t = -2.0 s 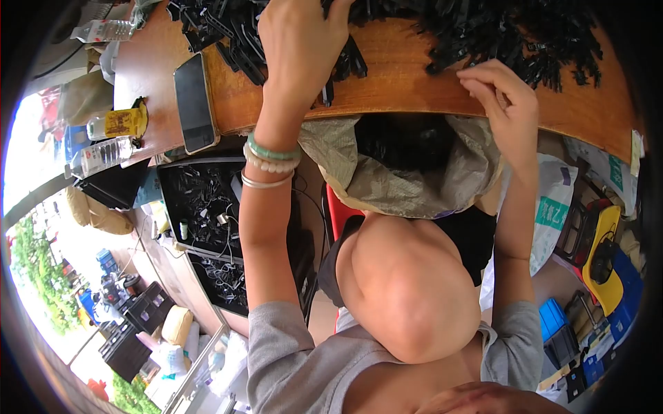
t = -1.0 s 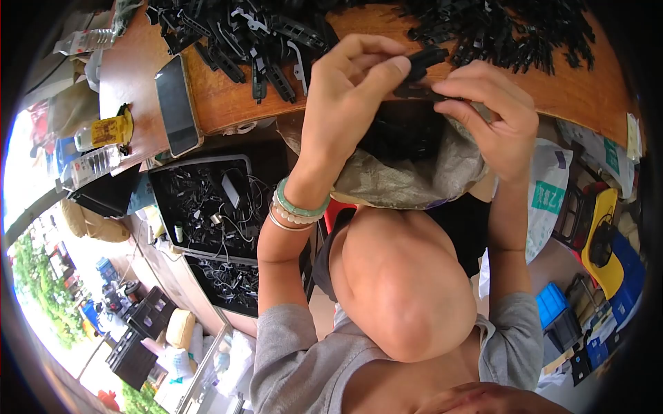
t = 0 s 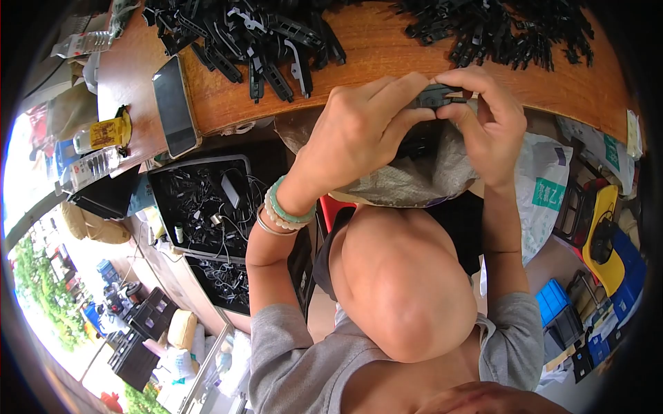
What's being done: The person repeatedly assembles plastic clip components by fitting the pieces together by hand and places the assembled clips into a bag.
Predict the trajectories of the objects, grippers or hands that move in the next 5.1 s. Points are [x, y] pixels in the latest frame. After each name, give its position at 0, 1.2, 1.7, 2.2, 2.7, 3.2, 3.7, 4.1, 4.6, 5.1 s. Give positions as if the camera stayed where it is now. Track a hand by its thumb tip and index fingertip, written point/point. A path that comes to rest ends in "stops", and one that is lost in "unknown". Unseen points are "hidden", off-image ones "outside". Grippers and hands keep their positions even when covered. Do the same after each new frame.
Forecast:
black plastic clip body: hidden outside [420, 61] [427, 82] [436, 99] hidden hidden hidden hidden hidden
black plastic clip lever: hidden hidden [430, 87] [443, 101] [450, 104] hidden hidden hidden hidden hidden
black plastic clip body: hidden hidden hidden hidden hidden hidden [332, 27] [413, 79] [413, 80] [418, 83]
black plastic clip lever: hidden hidden hidden hidden [468, 61] [468, 61] [468, 61] [429, 98] [428, 102] [426, 107]
left hand: [421, 113]/[425, 82] outside [410, 65]/[405, 52] [424, 109]/[425, 72] [432, 119]/[435, 85] [282, 46]/[293, 24] [337, 41]/[322, 31] [392, 68]/[391, 59] [400, 67]/[409, 55] [403, 73]/[415, 67]
right hand: [437, 104]/[440, 77] [446, 36]/[443, 29] [442, 90]/[436, 74] [445, 90]/[450, 63] [446, 102]/[453, 82] [480, 76]/[476, 68] [469, 69]/[468, 60] [436, 104]/[435, 88] [429, 99]/[432, 89] [433, 104]/[436, 94]

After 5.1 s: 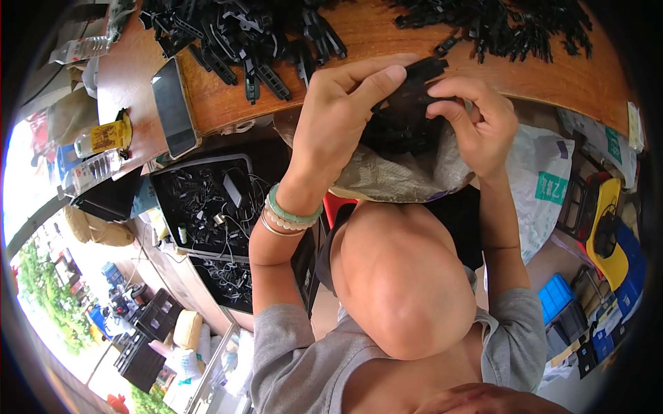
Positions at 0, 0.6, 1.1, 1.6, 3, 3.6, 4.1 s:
black plastic clip body: [414, 77] [421, 98] [423, 103] hidden hidden hidden hidden
black plastic clip lever: [423, 100] [440, 110] [441, 109] hidden hidden hidden hidden
black plastic clip body: [305, 64] [305, 64] [305, 64] hidden [423, 107] [373, 140] [373, 140]
black plastic clip lever: [448, 45] [448, 45] [448, 45] [434, 45] [441, 111] hidden hidden
black plastic clip body: hidden hidden [327, 36] [327, 36] [327, 36] [353, 39] [350, 64]
left hand: [398, 67]/[411, 60] [411, 114]/[414, 81] [416, 124]/[417, 93] [309, 76]/[315, 60] [413, 122]/[418, 93] [342, 56]/[345, 42] [368, 59]/[353, 51]
right hand: [430, 97]/[433, 87] [437, 93]/[443, 66] [438, 106]/[434, 86] [454, 41]/[450, 35] [429, 110]/[435, 90] [423, 40]/[429, 29] [424, 54]/[430, 28]

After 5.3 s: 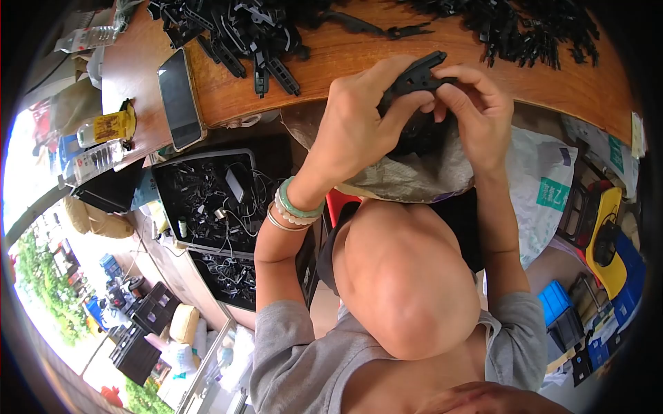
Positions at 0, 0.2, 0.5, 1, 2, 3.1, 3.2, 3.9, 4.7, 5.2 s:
black plastic clip body: [414, 78] [420, 92] [426, 96] [430, 97] hidden hidden hidden hidden hidden hidden
black plastic clip lever: [440, 82] [444, 101] [446, 102] [441, 104] hidden hidden hidden hidden hidden hidden
black plastic clip body: [352, 23] [352, 23] [352, 23] [352, 23] [423, 75] hidden hidden hidden hidden hidden
black plastic clip lever: [408, 31] [408, 31] [408, 31] [408, 31] [454, 83] hidden hidden hidden hidden hidden
bunch of black plastic clip parts: hidden hidden hidden hidden hidden outside outside [424, 22] [393, 19] [393, 19]
black plastic clip body: hidden hidden hidden hidden hidden hidden hidden hidden [447, 12] [439, 66]
left hand: [420, 99]/[416, 65] [421, 112]/[418, 77] [425, 116]/[423, 83] [407, 88]/[403, 68] [420, 96]/[417, 63] outside outside outside outside [445, 90]/[441, 59]
right hand: [434, 93]/[431, 71] [435, 97]/[440, 60] [432, 103]/[437, 68] [436, 94]/[433, 80] [439, 86]/[446, 65] [449, 7]/outside [441, 10]/outside [444, 57]/[464, 20] [504, 46]/[511, 38] [458, 89]/[466, 75]

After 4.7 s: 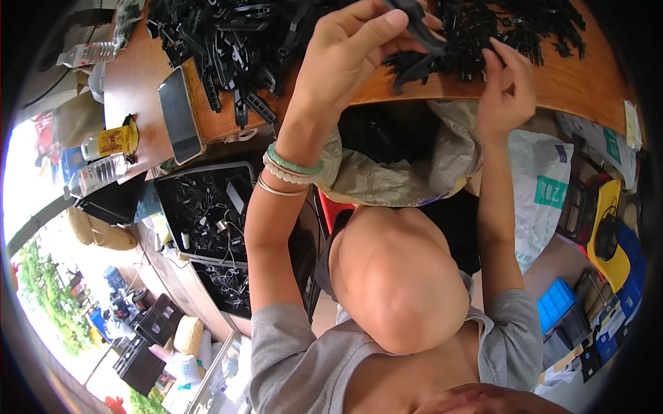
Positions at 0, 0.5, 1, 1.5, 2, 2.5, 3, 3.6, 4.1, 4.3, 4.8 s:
black plastic clip body: [416, 23] [412, 75] [418, 101] [413, 112] hidden hidden hidden hidden hidden hidden hidden
black plastic clip lever: hidden [437, 88] [438, 111] [435, 116] hidden hidden hidden hidden hidden hidden hidden
black plastic clip body: hidden hidden hidden hidden hidden [363, 41] [392, 81] [425, 99] [426, 126] [426, 126] hidden
black plastic clip lever: hidden hidden hidden hidden hidden [467, 53] [443, 107] [426, 117] [446, 131] [446, 130] hidden
left hand: [400, 11]/[415, 3] [419, 98]/[415, 68] [404, 118]/[411, 84] [410, 133]/[409, 102] [362, 49]/[364, 35] [356, 47]/[353, 39] [389, 83]/[401, 63] [400, 99]/[412, 91] [419, 146]/[421, 112] [422, 144]/[424, 113] [416, 77]/[408, 71]
right hand: [481, 49]/[486, 39] [432, 95]/[436, 81] [427, 113]/[432, 79] [424, 119]/[429, 95] [438, 73]/[438, 64] [465, 48]/[467, 40] [454, 106]/[448, 80] [431, 121]/[435, 110] [434, 132]/[439, 105] [438, 130]/[442, 108] [466, 29]/[468, 22]

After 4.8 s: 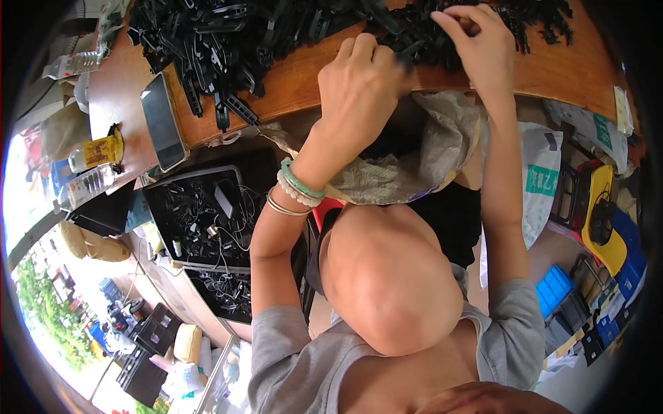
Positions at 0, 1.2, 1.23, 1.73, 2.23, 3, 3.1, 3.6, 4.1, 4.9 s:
black plastic clip body: [402, 62] [404, 70] [404, 74] [418, 94] [421, 99] hidden hidden hidden hidden hidden
black plastic clip lever: [463, 23] [423, 83] [424, 84] [441, 103] [441, 103] hidden hidden hidden hidden hidden
black plastic clip body: hidden hidden hidden hidden hidden hidden hidden [391, 69] [391, 66] [397, 101]
black plastic clip lever: hidden hidden hidden hidden hidden [462, 23] [478, 18] [403, 94] [404, 95] [412, 115]
left hand: [398, 69]/[389, 64] [406, 87]/[407, 70] [411, 92]/[410, 69] [415, 111]/[419, 73] [415, 116]/[416, 87] [378, 3]/outside [389, 1]/outside [372, 52]/[386, 49] [372, 76]/[372, 62] [405, 122]/[398, 97]
right hand: [449, 19]/[451, 11] [427, 85]/[427, 71] [427, 86]/[428, 72] [424, 109]/[432, 67] [429, 107]/[434, 85] [454, 9]/[464, 5] [456, 7]/[463, 4] [423, 92]/[410, 73] [420, 94]/[423, 82] [417, 122]/[416, 111]

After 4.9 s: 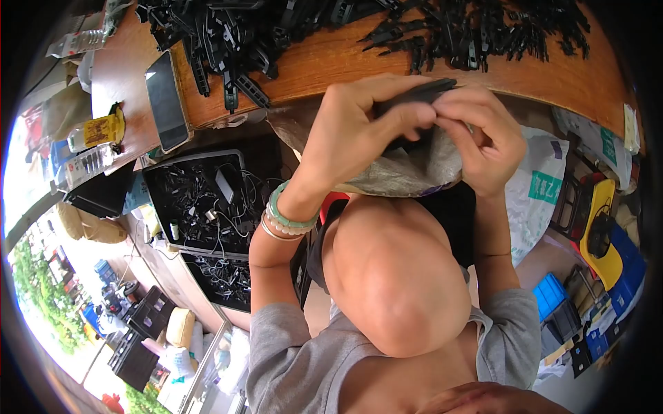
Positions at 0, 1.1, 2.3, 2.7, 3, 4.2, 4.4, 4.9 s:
black plastic clip body: [420, 94] [414, 129] hidden hidden hidden hidden hidden hidden
black plastic clip lever: [435, 110] [433, 132] hidden hidden hidden hidden hidden hidden
black plastic clip body: hidden hidden [400, 57] [409, 75] [409, 85] [414, 109] [405, 113] hidden
black plastic clip lever: hidden hidden [449, 69] [442, 84] [438, 93] [434, 111] [425, 117] hidden
left hand: [427, 116]/[420, 90] [404, 147]/[410, 115] [394, 46]/[393, 44] [421, 103]/[412, 65] [411, 107]/[401, 70] [405, 126]/[411, 95] [393, 130]/[397, 102] outside
right hand: [439, 117]/[440, 106] [431, 129]/[430, 110] [457, 74]/[447, 43] [436, 90]/[435, 73] [431, 97]/[431, 79] [413, 115]/[423, 98] [409, 125]/[416, 104] [405, 12]/outside

